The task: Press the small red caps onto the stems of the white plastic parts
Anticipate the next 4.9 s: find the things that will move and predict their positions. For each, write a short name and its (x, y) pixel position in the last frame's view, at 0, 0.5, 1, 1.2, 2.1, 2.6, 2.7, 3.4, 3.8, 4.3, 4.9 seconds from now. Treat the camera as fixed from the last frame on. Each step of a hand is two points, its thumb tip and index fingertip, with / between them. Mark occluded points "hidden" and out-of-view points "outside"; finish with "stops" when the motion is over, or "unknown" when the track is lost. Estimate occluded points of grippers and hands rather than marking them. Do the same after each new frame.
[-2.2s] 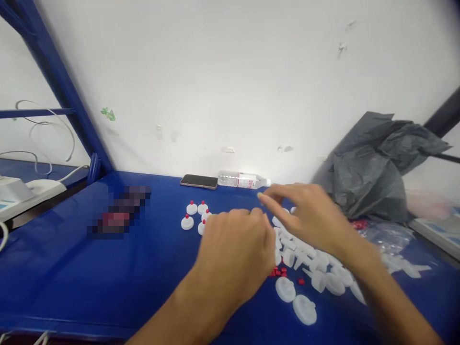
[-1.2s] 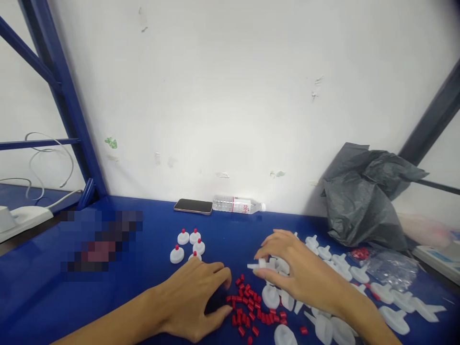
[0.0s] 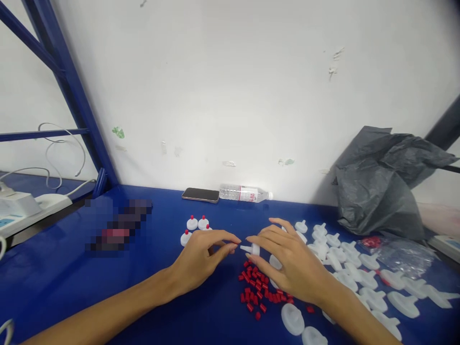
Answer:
white plastic part with stem: (254, 249) (251, 252) (241, 274) (240, 275) hidden hidden hidden hidden hidden hidden hidden
small red cap: (236, 245) (238, 252) (234, 282) (236, 282) hidden hidden hidden hidden hidden hidden hidden
white plastic part with stem: hidden hidden hidden hidden hidden hidden hidden (288, 250) (266, 240) (264, 235) (263, 232)
left hand: (235, 245)/(241, 243) (242, 257)/(242, 251) (239, 298)/(259, 264) (245, 302)/(259, 278) (230, 248)/(236, 249) (220, 246)/(231, 243) (221, 245)/(232, 243) (228, 254)/(236, 257) (243, 278)/(245, 272) (238, 268)/(240, 270) (234, 257)/(235, 258)
right hand: (252, 256)/(245, 243) (250, 262)/(242, 240) (241, 284)/(229, 261) (240, 286)/(228, 265) (255, 251)/(246, 251) (261, 243)/(251, 242) (265, 238)/(256, 237) (270, 256)/(266, 252) (264, 241)/(256, 237) (266, 237)/(253, 229) (262, 238)/(256, 223)

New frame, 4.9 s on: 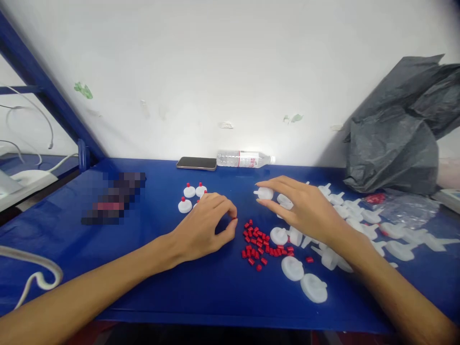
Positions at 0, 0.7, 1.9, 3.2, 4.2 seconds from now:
white plastic part with stem: (264, 194) (264, 195) (254, 207) (251, 212) (248, 209)
small red cap: hidden (232, 214) (238, 211) (239, 214) (239, 206)
left hand: (233, 219)/(234, 221) (231, 219)/(234, 221) (235, 213)/(244, 212) (235, 214)/(248, 212) (233, 209)/(246, 208)
right hand: (263, 200)/(256, 186) (262, 203)/(257, 191) (253, 215)/(247, 196) (250, 223)/(242, 206) (244, 222)/(236, 201)

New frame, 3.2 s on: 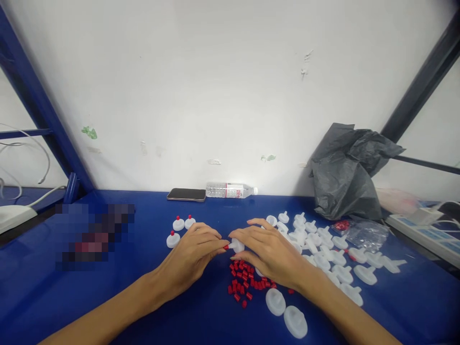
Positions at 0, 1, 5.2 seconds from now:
left hand: (222, 248)/(233, 245) (221, 243)/(231, 241) (233, 241)/(240, 239)
right hand: (235, 256)/(228, 239) (230, 256)/(223, 235) (254, 212)/(253, 206)

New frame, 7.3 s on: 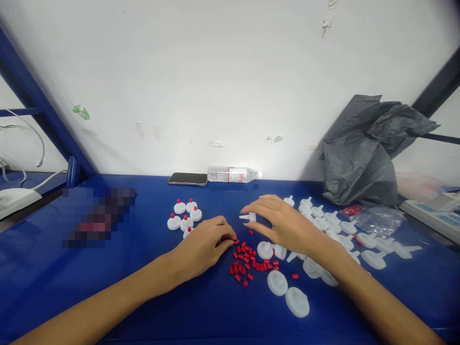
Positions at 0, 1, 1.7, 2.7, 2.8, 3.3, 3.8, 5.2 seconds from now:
white plastic part with stem: (250, 217) (243, 219) (243, 223) (220, 206) (215, 208) (209, 209) (202, 210) (202, 210)
small red cap: (236, 241) (234, 220) (231, 224) hidden hidden hidden hidden hidden
white plastic part with stem: hidden hidden hidden (270, 213) (270, 213) (270, 212) (268, 212) (247, 214)
left hand: (231, 241)/(237, 244) (232, 223)/(236, 219) (236, 224)/(238, 222) (202, 210)/(218, 206) (197, 213)/(213, 210) (220, 215)/(224, 213) (225, 232)/(224, 234) (231, 225)/(237, 221)
right hand: (249, 226)/(241, 215) (244, 229)/(235, 210) (239, 236)/(236, 214) (263, 205)/(260, 203) (269, 204)/(267, 204) (273, 205)/(273, 208) (267, 209)/(267, 209) (249, 221)/(242, 208)

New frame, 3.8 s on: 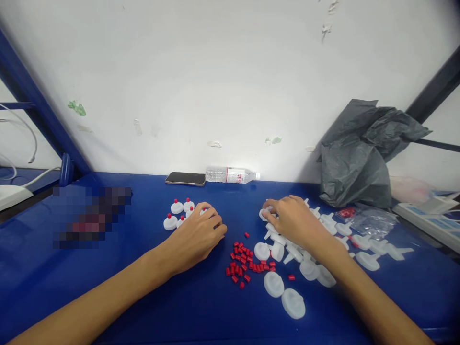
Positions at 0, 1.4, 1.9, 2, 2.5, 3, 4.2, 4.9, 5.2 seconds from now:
white plastic part with stem: (266, 213) (245, 215) (242, 223) (242, 221) (243, 222) (243, 227) hidden hidden hidden
white plastic part with stem: hidden hidden hidden hidden hidden hidden (281, 213) (257, 214) (246, 220)
left hand: (222, 233)/(222, 235) (229, 226)/(235, 222) (229, 226)/(236, 223) (228, 224)/(235, 223) (226, 224)/(236, 226) (222, 227)/(235, 235) (219, 221)/(227, 221) (232, 237)/(237, 236) (227, 224)/(234, 222)
right hand: (265, 211)/(265, 210) (247, 222)/(240, 209) (240, 232)/(237, 215) (240, 231)/(236, 214) (241, 229)/(232, 214) (238, 235)/(229, 220) (267, 212)/(264, 209) (257, 218)/(255, 212) (247, 229)/(241, 217)

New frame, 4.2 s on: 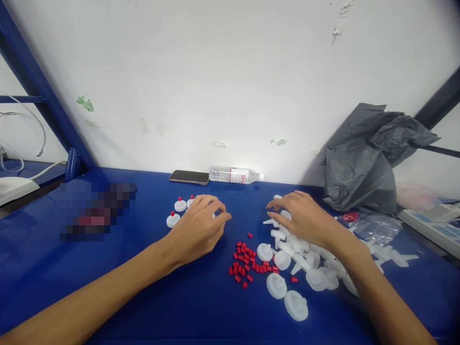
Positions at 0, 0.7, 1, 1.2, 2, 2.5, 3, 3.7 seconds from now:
white plastic part with stem: (285, 215) (261, 215) (249, 220) (247, 220) (246, 221) (230, 231) hidden hidden
left hand: (222, 220)/(231, 220) (235, 237)/(240, 236) (230, 223)/(238, 222) (232, 226)/(239, 225) (237, 235)/(240, 231) (231, 226)/(231, 228) (209, 221)/(213, 223) (234, 245)/(247, 242)
right hand: (270, 213)/(266, 210) (260, 219)/(258, 212) (250, 229)/(245, 216) (248, 230)/(242, 216) (247, 225)/(237, 215) (264, 204)/(259, 203) (272, 205)/(271, 196) (267, 208)/(262, 211)

